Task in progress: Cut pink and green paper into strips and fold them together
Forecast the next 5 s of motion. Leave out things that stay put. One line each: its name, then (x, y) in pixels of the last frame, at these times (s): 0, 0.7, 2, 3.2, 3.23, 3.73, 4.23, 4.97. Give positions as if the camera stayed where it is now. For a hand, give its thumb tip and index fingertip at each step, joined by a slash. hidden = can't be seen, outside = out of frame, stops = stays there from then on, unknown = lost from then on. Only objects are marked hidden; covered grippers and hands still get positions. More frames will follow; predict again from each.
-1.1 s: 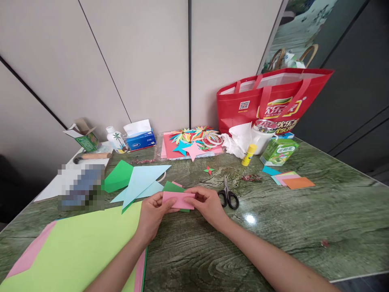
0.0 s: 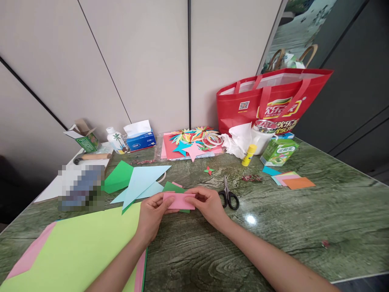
small pink paper square: (179, 201) (179, 202) (179, 204) (174, 198) (173, 197) (175, 199) (177, 200) (180, 192)
left hand: (174, 199)/(176, 194) (176, 201)/(175, 196) (182, 208)/(181, 205) (177, 202)/(176, 197) (176, 201)/(175, 197) (178, 202)/(176, 198) (181, 206)/(177, 192) (164, 192)/(158, 184)
right hand: (186, 200)/(185, 196) (186, 199)/(185, 197) (185, 198)/(186, 199) (191, 202)/(185, 189) (193, 200)/(187, 187) (186, 206)/(182, 205) (185, 204)/(180, 200) (190, 198)/(184, 194)

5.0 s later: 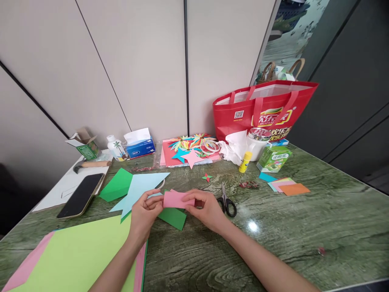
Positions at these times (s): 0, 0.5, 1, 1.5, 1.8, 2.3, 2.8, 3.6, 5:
small pink paper square: (179, 200) (183, 194) (184, 191) (180, 200) (180, 196) (179, 196) (178, 199) (181, 196) (183, 199)
left hand: (163, 199)/(157, 192) (107, 182)/(100, 185) (135, 182)/(136, 183) (180, 203)/(183, 201) (178, 202)/(183, 200) (173, 199)/(178, 198) (174, 198)/(177, 198) (177, 203)/(177, 202) (175, 202)/(174, 206)
right hand: (189, 206)/(183, 201) (192, 201)/(186, 198) (192, 198)/(188, 194) (188, 202)/(186, 197) (190, 197)/(192, 190) (189, 196)/(191, 192) (192, 198)/(189, 198) (188, 198)/(190, 198) (191, 196)/(190, 195)

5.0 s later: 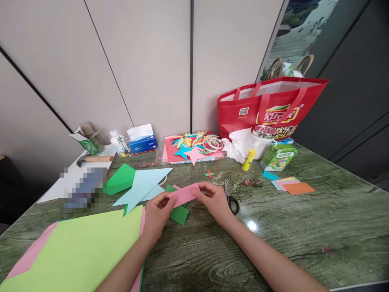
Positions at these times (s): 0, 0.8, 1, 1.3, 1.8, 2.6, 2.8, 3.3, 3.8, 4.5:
small pink paper square: (185, 195) (185, 197) (185, 197) (186, 197) (186, 198) (182, 205) (185, 205) (185, 205) (184, 201) (183, 201)
left hand: (177, 197)/(176, 201) (177, 197)/(177, 204) (177, 197)/(178, 201) (178, 198)/(179, 194) (179, 199)/(179, 195) (182, 202)/(182, 192) (183, 204)/(185, 198) (183, 203)/(186, 199) (181, 202)/(183, 195) (177, 201)/(181, 195)
right hand: (194, 191)/(193, 191) (194, 190)/(194, 192) (194, 190)/(195, 193) (193, 191)/(194, 194) (193, 192)/(192, 193) (191, 194)/(191, 198) (191, 194)/(192, 198) (191, 194)/(193, 197) (184, 212)/(187, 194) (186, 207)/(193, 199)

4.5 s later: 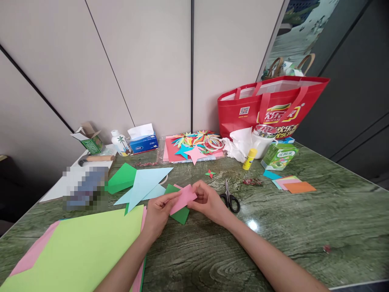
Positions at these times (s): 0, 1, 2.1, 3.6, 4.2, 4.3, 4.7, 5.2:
left hand: (178, 200)/(181, 194) (186, 204)/(185, 191) (186, 204)/(180, 187) (178, 202)/(181, 200) (170, 191)/(177, 194) (174, 194)/(178, 196) stops
right hand: (187, 206)/(193, 197) (190, 208)/(189, 202) (193, 202)/(192, 195) (195, 189)/(190, 189) (191, 196)/(193, 192) (192, 195)/(193, 192) (194, 189)/(192, 192) (192, 198)/(191, 193)

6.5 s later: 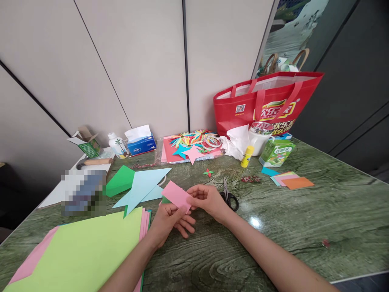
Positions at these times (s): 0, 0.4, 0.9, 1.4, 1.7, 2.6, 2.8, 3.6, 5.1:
small pink paper square: (178, 196) (190, 209) (193, 203) (199, 217) (198, 219) (198, 219) (198, 218) (199, 218) (191, 197)
left hand: (189, 207)/(192, 216) (197, 224)/(197, 236) (193, 216)/(191, 228) (193, 228)/(190, 237) (189, 231)/(188, 237) (189, 244)/(206, 241) (187, 245)/(206, 243) (196, 246)/(207, 243) (193, 206)/(188, 191)
right hand: (187, 201)/(186, 195) (186, 200)/(188, 209) (190, 193)/(194, 198) (203, 211)/(201, 202) (203, 209)/(200, 211) (205, 222)/(204, 219) (207, 217)/(206, 215) (214, 194)/(209, 197) (198, 192)/(200, 186)

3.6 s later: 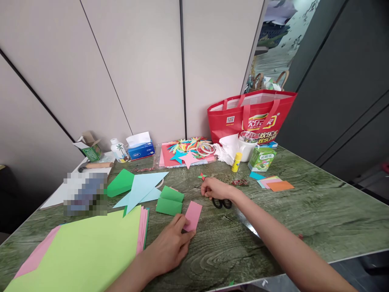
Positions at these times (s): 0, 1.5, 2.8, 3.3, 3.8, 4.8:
small pink paper square: (193, 217) (186, 197) (172, 189) (176, 192) (180, 200) (172, 180)
black-handled scissors: (221, 201) (221, 201) (212, 190) (200, 184) (195, 192) (187, 198)
left hand: (189, 241)/(199, 238) (187, 206)/(183, 192) (174, 193)/(173, 184) (179, 198)/(181, 192) (183, 199)/(184, 200) (176, 178)/(176, 182)
right hand: (207, 196)/(203, 199) (192, 192)/(194, 188) (222, 197)/(218, 192) (200, 186)/(198, 178) (191, 195)/(193, 186) (185, 212)/(181, 206)

